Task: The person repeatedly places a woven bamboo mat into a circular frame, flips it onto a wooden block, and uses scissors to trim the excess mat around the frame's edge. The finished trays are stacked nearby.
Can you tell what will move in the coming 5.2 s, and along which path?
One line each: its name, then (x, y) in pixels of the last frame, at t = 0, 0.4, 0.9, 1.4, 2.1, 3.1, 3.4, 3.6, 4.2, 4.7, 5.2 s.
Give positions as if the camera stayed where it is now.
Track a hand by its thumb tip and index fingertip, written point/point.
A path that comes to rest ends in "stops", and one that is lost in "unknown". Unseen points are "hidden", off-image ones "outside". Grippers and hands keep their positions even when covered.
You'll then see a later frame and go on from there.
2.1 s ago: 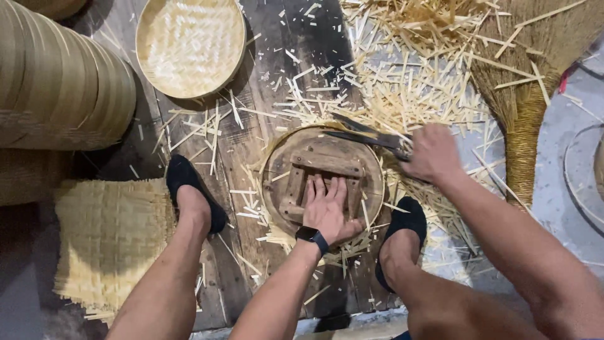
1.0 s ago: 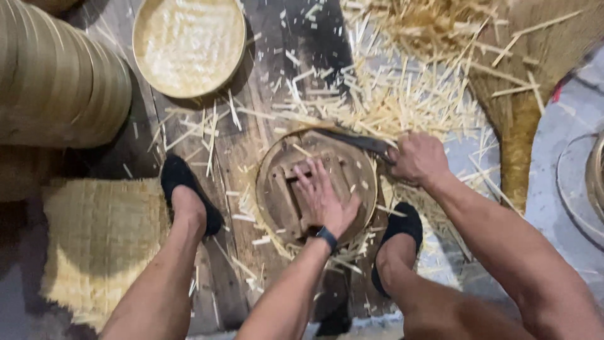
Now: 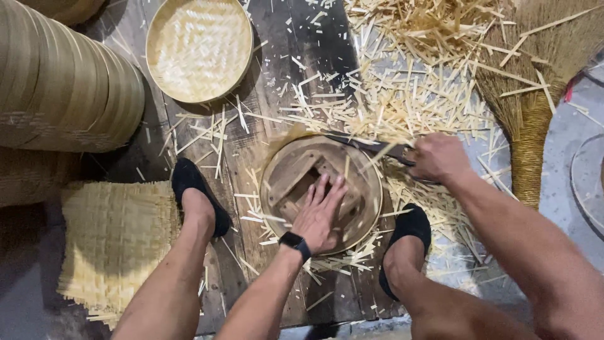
large black scissors: (385, 149) (368, 144) (371, 147) (369, 150) (395, 165) (387, 150) (394, 149) (385, 148) (443, 135) (445, 141) (445, 141)
round wooden block with feet: (321, 194) (320, 191) (321, 195) (324, 198) (326, 196) (326, 202) (325, 203) (324, 202) (331, 207) stops
round woven bamboo tray: (321, 195) (320, 192) (321, 196) (324, 199) (326, 197) (326, 203) (325, 204) (324, 203) (324, 203) (335, 208) (339, 210)
left hand: (326, 230)/(344, 185) (363, 196)/(316, 170) (359, 216)/(328, 177) (349, 235)/(337, 186) (346, 241)/(342, 192) (320, 242)/(342, 209) (317, 237)/(342, 210) (320, 236)/(341, 212) (344, 189)/(338, 189) (376, 160)/(360, 153) (361, 139)/(357, 143)
right hand: (407, 162)/(419, 152) (386, 163)/(404, 144) (392, 162)/(405, 144) (391, 154)/(411, 146) (423, 185)/(432, 183) (411, 165)/(418, 157) (421, 155)/(431, 152) (404, 164)/(425, 150) (441, 164)/(477, 153) (388, 203)/(393, 206) (392, 200)/(396, 205)

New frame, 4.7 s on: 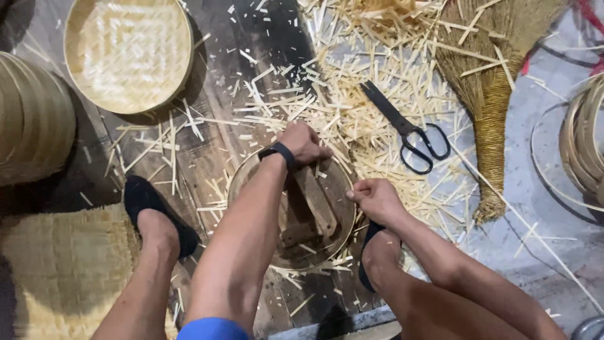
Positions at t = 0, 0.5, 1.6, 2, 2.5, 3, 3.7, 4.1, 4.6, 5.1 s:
round wooden block with feet: (294, 208) (294, 208) (282, 208) (282, 205) (281, 177) (255, 199) (359, 246) (248, 264) stops
round woven bamboo tray: (293, 209) (296, 211) (285, 208) (287, 203) (288, 174) (271, 181) (224, 166) (246, 173) (288, 165) (291, 166)
left hand: (330, 151)/(315, 146) (313, 132)/(310, 135) (232, 186)/(227, 185) (239, 223)/(240, 223) (282, 227)/(280, 230) (238, 221)/(240, 223) (164, 197)/(167, 193) (147, 191)/(168, 179) (204, 187)/(224, 182) (339, 241)/(324, 200)
right hand: (349, 193)/(355, 194) (351, 191)/(356, 195) (343, 206)/(347, 199) (346, 201)/(348, 196) (347, 188)/(354, 188) (303, 179)/(303, 164) (412, 166)/(378, 157) (379, 173)/(345, 178) (362, 214)/(372, 228) (356, 229)/(355, 228)

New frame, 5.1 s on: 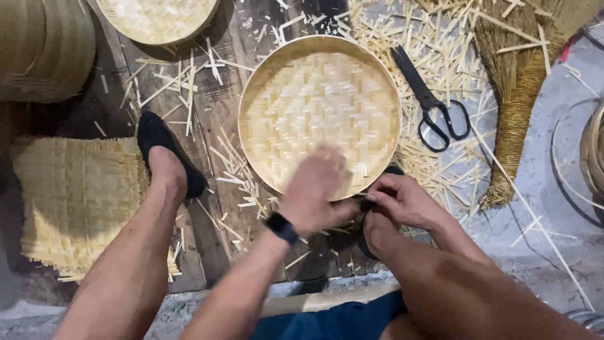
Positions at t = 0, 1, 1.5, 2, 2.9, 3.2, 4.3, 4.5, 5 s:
round woven bamboo tray: (320, 119) (324, 124) (332, 117) (338, 112) outside outside outside stops
square woven bamboo mat: (83, 200) (83, 200) (83, 200) (83, 200) (83, 200) (83, 200) (88, 206) (68, 220) (279, 134)
left hand: (352, 205)/(344, 162) (328, 205)/(336, 195) (361, 194)/(363, 177) (357, 194)/(362, 179) (185, 39)/(196, 21) (186, 39)/(195, 27) (134, 213)/(124, 206) (104, 217)/(102, 214) (293, 200)/(297, 188)
right hand: (369, 198)/(367, 197) (421, 169)/(428, 157) (388, 192)/(379, 181) (410, 166)/(409, 166) (413, 206)/(416, 193) (427, 226)/(425, 212) (401, 199)/(405, 187) (401, 204)/(404, 194) (425, 156)/(405, 150)

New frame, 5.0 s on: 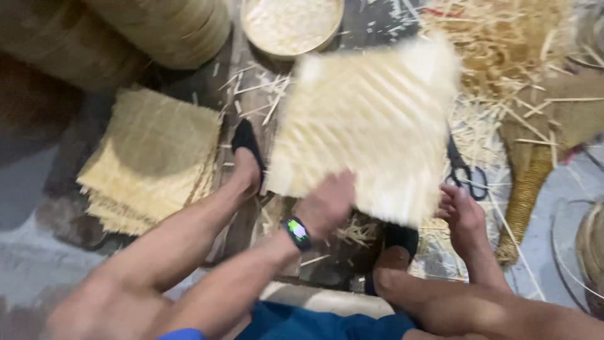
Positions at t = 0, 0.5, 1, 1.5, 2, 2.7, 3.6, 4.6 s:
square woven bamboo mat: (363, 132) (366, 164) (386, 150) (369, 158) (348, 164) (334, 164) (344, 158) (382, 160)
thin bamboo hoop: hidden hidden hidden hidden hidden outside outside (481, 160)
left hand: (345, 193)/(351, 184) (315, 166)/(307, 164) (337, 176)/(338, 171) (317, 161)/(308, 157) (305, 167)/(289, 162) (296, 163)/(282, 162) (301, 164)/(266, 147) (370, 98)/(383, 123)
right hand: (455, 187)/(436, 183) (419, 177)/(426, 174) (371, 186)/(373, 163) (369, 182)/(373, 156) (603, 255)/outside outside (543, 294)/(550, 287) outside

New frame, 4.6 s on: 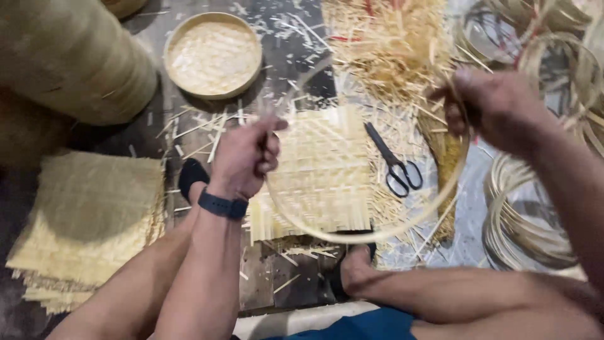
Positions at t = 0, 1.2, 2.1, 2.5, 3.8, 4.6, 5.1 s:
square woven bamboo mat: (313, 173) (313, 173) (313, 173) (313, 173) (313, 173) (308, 139) (314, 155)
thin bamboo hoop: (363, 146) (395, 226) (332, 164) (309, 160) (310, 173) (316, 152) (316, 164)
left hand: (267, 112)/(283, 131) (281, 119)/(304, 174) (249, 123)/(249, 140) (242, 157)/(247, 156) (261, 185)/(255, 183) (304, 107)/(303, 103) (306, 106)/(300, 119)
right hand: (463, 72)/(437, 101) (309, 175)/(313, 163) (414, 112)/(406, 138) (361, 151)/(365, 146) (356, 160)/(360, 158) (292, 207)/(286, 177) (322, 104)/(322, 111)

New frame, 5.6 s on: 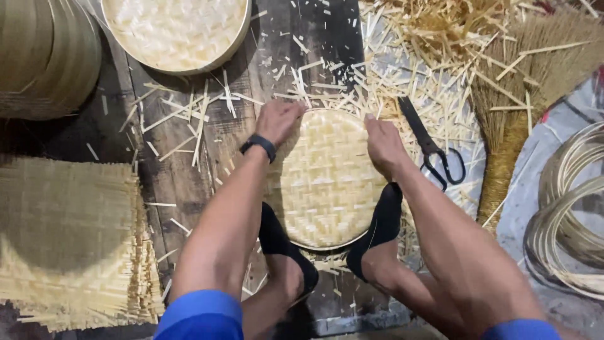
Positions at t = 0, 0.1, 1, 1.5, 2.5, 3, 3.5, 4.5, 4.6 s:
large black scissors: (428, 144) (428, 144) (428, 144) (428, 144) (408, 167) (385, 166) (379, 158) (378, 156) (369, 156)
round wooden block with feet: hidden hidden (327, 257) (330, 213) (317, 198) (320, 196) (317, 201) (311, 201) (308, 198)
square woven bamboo mat: (327, 178) (326, 183) (320, 182) (328, 178) (315, 200) (317, 197) (317, 202) (311, 201) (309, 199)
thin bamboo hoop: (327, 179) (326, 184) (320, 185) (329, 183) (318, 200) (319, 199) (318, 204) (313, 203) (310, 200)
left hand: (305, 103)/(301, 119) (288, 112)/(286, 123) (228, 181)/(226, 183) (223, 189)/(236, 178) (349, 171)/(291, 166) (360, 202)/(330, 159) (351, 219)/(335, 166) (350, 219)/(315, 178) (356, 213)/(313, 181)
right hand: (370, 117)/(371, 139) (368, 122)/(370, 142) (454, 182)/(460, 193) (442, 168)/(405, 165) (408, 194)/(414, 187) (402, 194)/(416, 177) (403, 165)/(410, 166) (405, 164)/(419, 159) (386, 179)/(412, 165)

